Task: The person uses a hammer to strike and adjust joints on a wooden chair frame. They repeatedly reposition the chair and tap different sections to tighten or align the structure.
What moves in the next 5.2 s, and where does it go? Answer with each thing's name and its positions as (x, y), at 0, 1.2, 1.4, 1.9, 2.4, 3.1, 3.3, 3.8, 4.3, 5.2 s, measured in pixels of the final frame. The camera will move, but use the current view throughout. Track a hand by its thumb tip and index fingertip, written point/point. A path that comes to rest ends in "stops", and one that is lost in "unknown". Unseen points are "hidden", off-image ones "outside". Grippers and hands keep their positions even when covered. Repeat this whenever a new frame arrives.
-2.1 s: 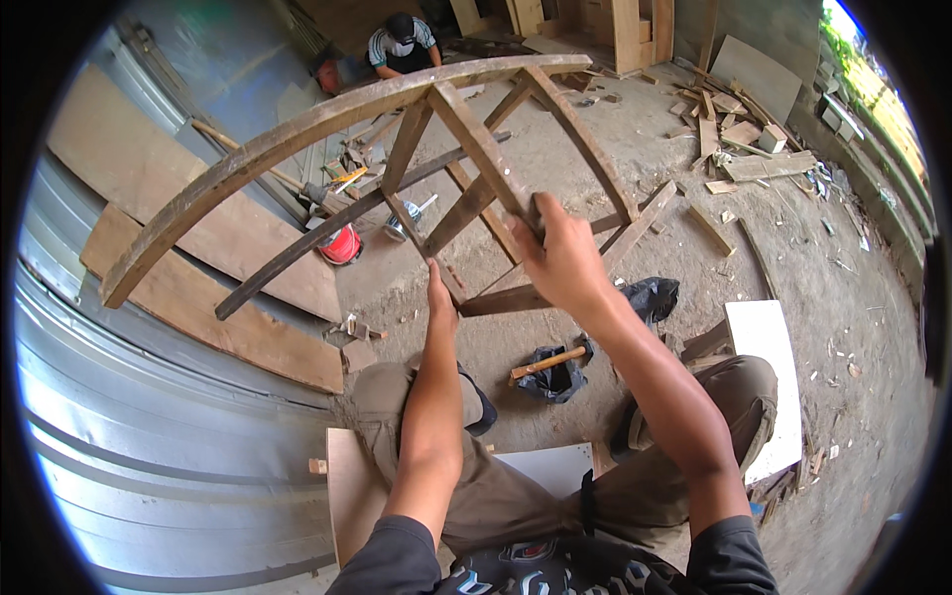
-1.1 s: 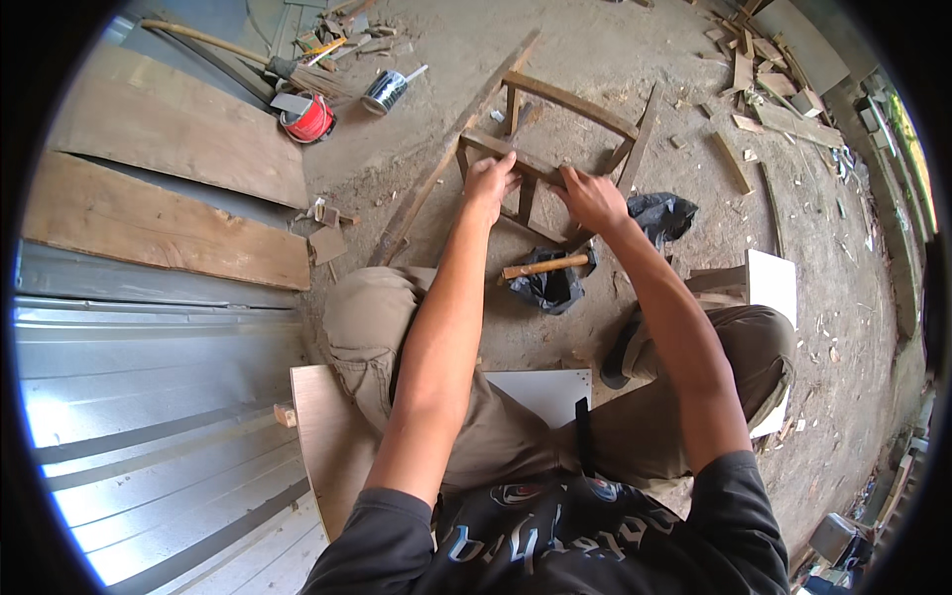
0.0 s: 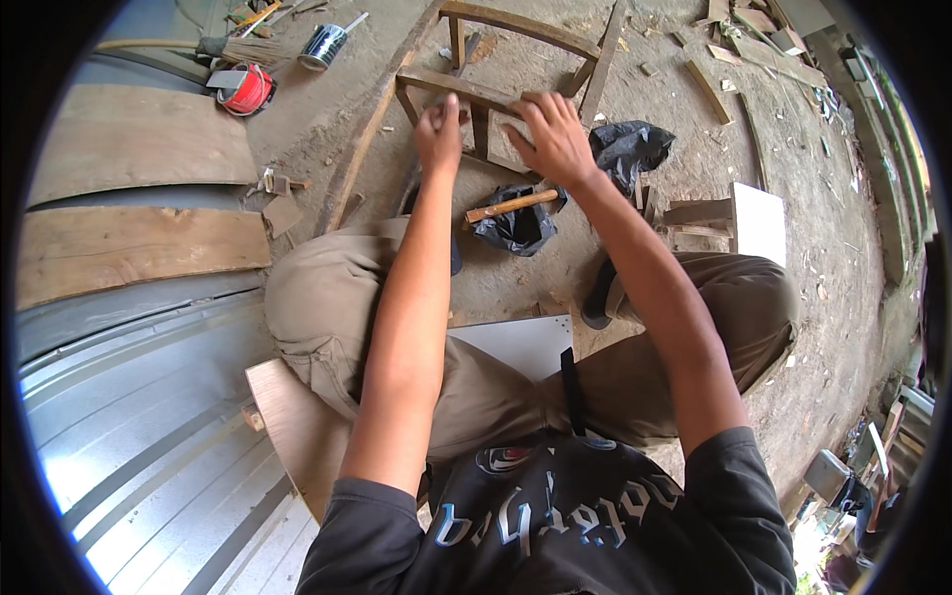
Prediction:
wooden-handled claw hammer: (518, 204) (518, 204) (518, 204) (518, 204) (515, 206) (587, 215) (603, 216) (635, 174) (556, 120) (520, 80)
left hand: (454, 103)/(452, 109) (490, 240)/(486, 226) (491, 230)/(489, 225) (491, 205)/(491, 203) (452, 190)/(452, 187) (462, 66)/(457, 61) (470, 71)/(466, 69) (473, 74)/(467, 71) (481, 81)/(478, 77) (479, 82)/(478, 79)
right hand: (508, 129)/(514, 108) (513, 218)/(516, 217) (521, 221)/(523, 219) (512, 208)/(514, 210) (519, 194)/(521, 208) (583, 197)/(579, 204) (598, 197)/(594, 204) (637, 153)/(634, 158) (559, 153)/(567, 167) (528, 122)/(550, 133)

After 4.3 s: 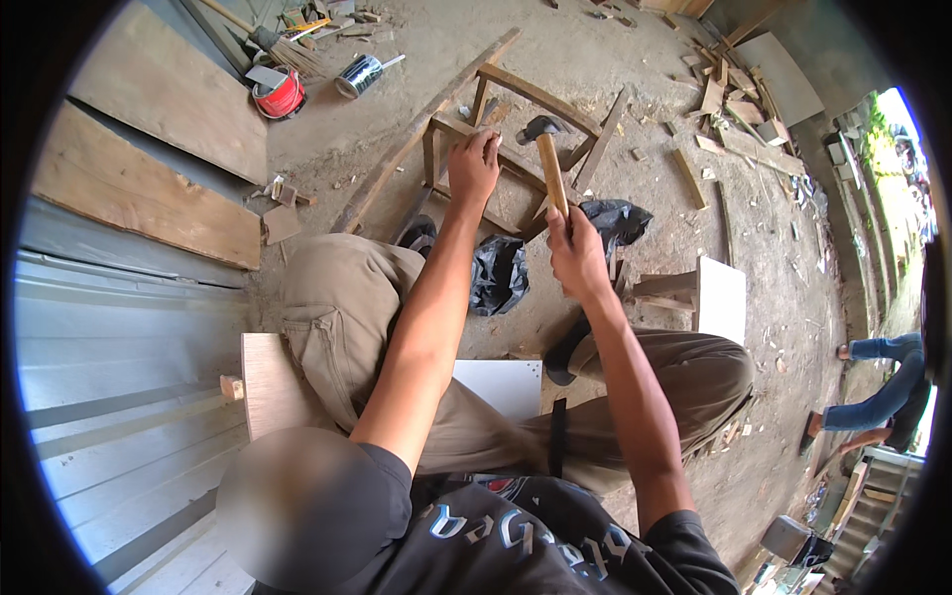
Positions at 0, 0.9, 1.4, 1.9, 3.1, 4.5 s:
wooden chair frame: (509, 158) (509, 158) (509, 158) (509, 158) (488, 149) (504, 156)
wooden-handled claw hammer: (553, 181) (531, 143) (530, 164) (536, 153) (541, 161) (535, 144)
left hand: (494, 141)/(493, 137) (494, 141)/(492, 139) (492, 142)/(491, 137) (487, 141)/(486, 136) (439, 132)/(413, 125) (511, 170)/(502, 148)
right hand: (552, 209)/(556, 223) (533, 178)/(548, 191) (536, 187)/(548, 197) (538, 183)/(550, 193) (542, 196)/(553, 208) (546, 184)/(559, 191)

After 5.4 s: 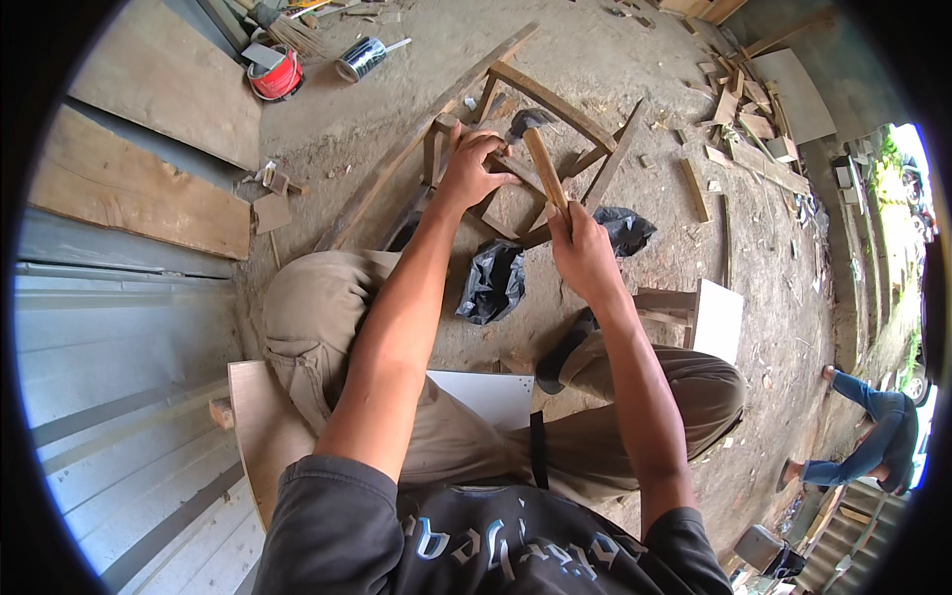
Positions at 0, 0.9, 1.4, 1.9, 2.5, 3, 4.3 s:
wooden chair frame: (515, 165) (511, 168) (516, 166) (516, 169) (496, 157) (497, 162) (500, 165)
wooden-handled claw hammer: (549, 178) (559, 156) (546, 175) (570, 152) (550, 173) (581, 145) (609, 120)
left hand: (516, 181)/(505, 153) (516, 181)/(503, 156) (518, 182)/(505, 157) (516, 180)/(502, 157) (466, 134)/(472, 88) (449, 112)/(413, 152) (443, 112)/(407, 150)
right hand: (556, 206)/(567, 219) (551, 204)/(563, 211) (555, 208)/(568, 217) (560, 196)/(571, 208) (555, 214)/(566, 222) (568, 198)/(557, 212) (606, 166)/(577, 188)

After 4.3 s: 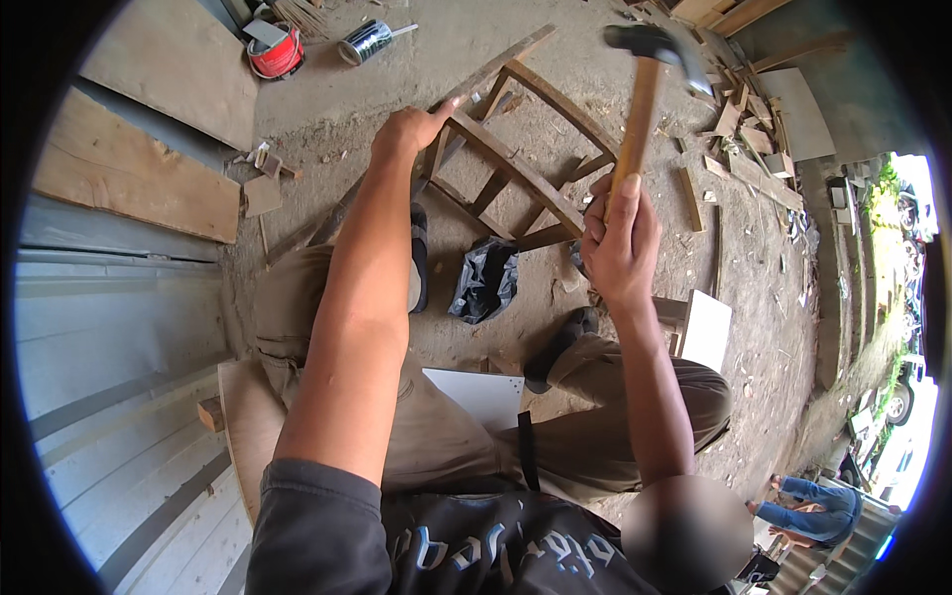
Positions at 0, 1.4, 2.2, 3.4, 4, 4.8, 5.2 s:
wooden-handled claw hammer: (635, 134) (644, 132) (620, 136) (567, 178) (571, 173) (560, 189) (571, 214)
left hand: (456, 102)/(414, 138) (457, 102)/(417, 126) (462, 103)/(418, 137) (464, 102)/(421, 122) stops
right hand: (628, 180)/(594, 197) (633, 183)/(598, 208) (594, 188)/(574, 221) (579, 209)/(573, 241) (573, 209)/(561, 241) (576, 212)/(565, 248) (575, 239)/(569, 265)

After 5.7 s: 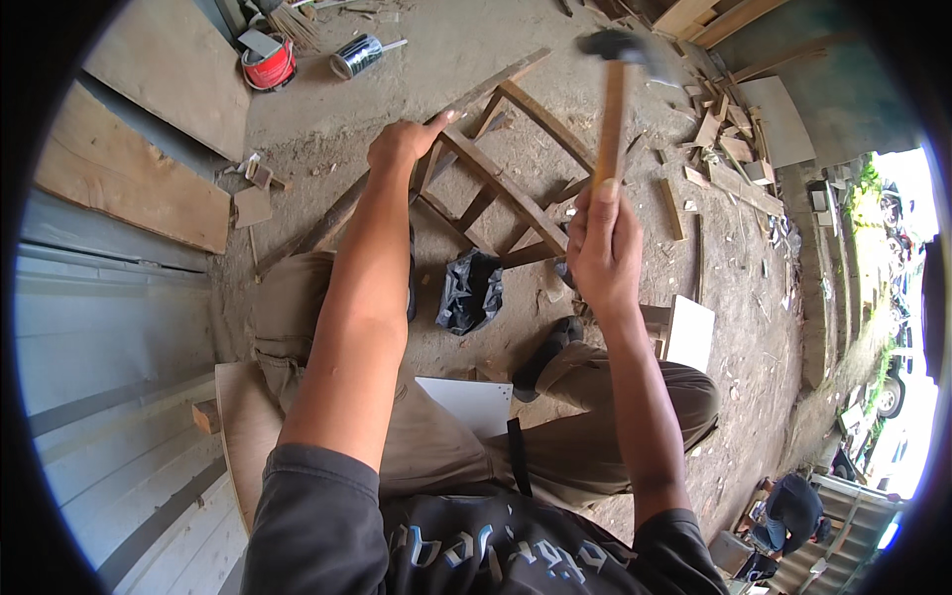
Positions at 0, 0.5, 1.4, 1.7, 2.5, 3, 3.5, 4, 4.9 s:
wooden-handled claw hammer: (611, 131) (543, 208) (632, 168) (560, 203) (566, 193) (550, 229) (586, 162) (568, 192) (570, 182)
right hand: (602, 194)/(576, 221) (557, 225)/(552, 263) (610, 217)/(578, 243) (558, 247)/(546, 276) (560, 235)/(547, 264) (550, 254)/(547, 282) (591, 211)/(567, 243) (559, 236)/(549, 262) (582, 220)/(554, 252)

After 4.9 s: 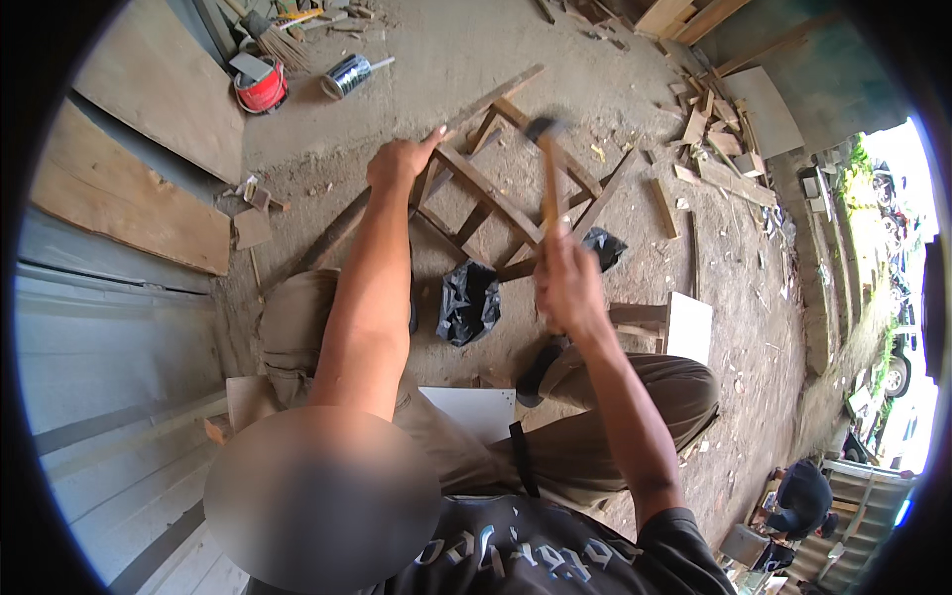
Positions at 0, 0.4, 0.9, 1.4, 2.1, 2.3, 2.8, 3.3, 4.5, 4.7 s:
wooden chair frame: (491, 195) (488, 193) (499, 196) (496, 197) (504, 194) (495, 198) (502, 197) (512, 210) (489, 183) (478, 176)
wooden-handled claw hammer: (552, 189) (524, 227) (607, 211) (534, 214) (514, 256) (600, 151) (538, 229) (512, 243) (540, 334) (540, 334)
left hand: (444, 132)/(405, 155) (449, 127)/(406, 150) (452, 132)/(412, 156) (451, 131)/(410, 154) (458, 129)/(420, 150) (452, 131)/(411, 154) (462, 127)/(421, 148) (461, 129)/(417, 154) (435, 152)/(411, 133) (420, 150)/(400, 134)
right hand: (566, 225)/(542, 257) (533, 260)/(525, 287) (561, 242)/(548, 263) (548, 236)/(538, 272) (522, 265)/(519, 294) (572, 229)/(550, 255) (551, 248)/(542, 281) (517, 283)/(505, 313) (490, 201)/(513, 194) (485, 191)/(507, 188)

